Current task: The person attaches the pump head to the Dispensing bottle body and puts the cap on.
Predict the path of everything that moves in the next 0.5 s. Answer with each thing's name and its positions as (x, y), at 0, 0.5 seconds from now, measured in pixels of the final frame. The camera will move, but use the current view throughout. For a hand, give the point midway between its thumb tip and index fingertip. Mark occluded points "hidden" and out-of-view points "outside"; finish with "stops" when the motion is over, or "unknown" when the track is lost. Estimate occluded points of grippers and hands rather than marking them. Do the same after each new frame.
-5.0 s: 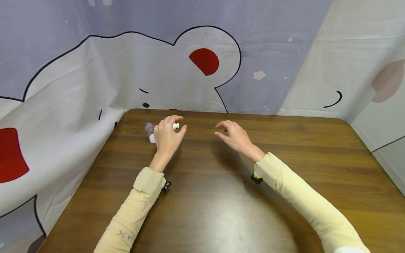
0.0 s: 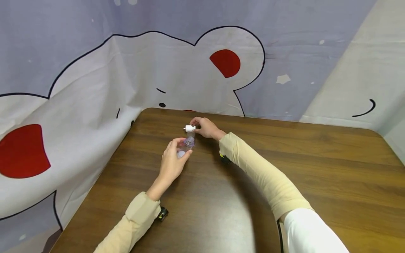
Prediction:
white pump head: (190, 129) (198, 125)
right hand: (192, 128) (199, 123)

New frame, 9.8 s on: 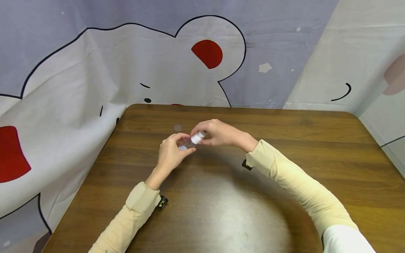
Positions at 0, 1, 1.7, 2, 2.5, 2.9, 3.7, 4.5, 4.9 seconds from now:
white pump head: (198, 137) (199, 139) (198, 138) (196, 136) (192, 137) stops
right hand: (196, 140) (195, 141) (194, 141) (191, 140) (186, 126) (182, 125) (179, 130) (179, 130) (181, 126)

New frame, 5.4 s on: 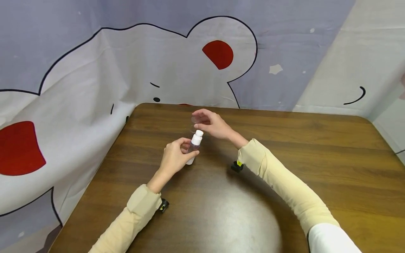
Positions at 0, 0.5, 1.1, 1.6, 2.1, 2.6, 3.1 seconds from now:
clear plastic cap: (196, 123) (203, 122) (208, 126) (204, 131) (201, 132) stops
right hand: (193, 121) (204, 115) (209, 121) (206, 126) (204, 127) stops

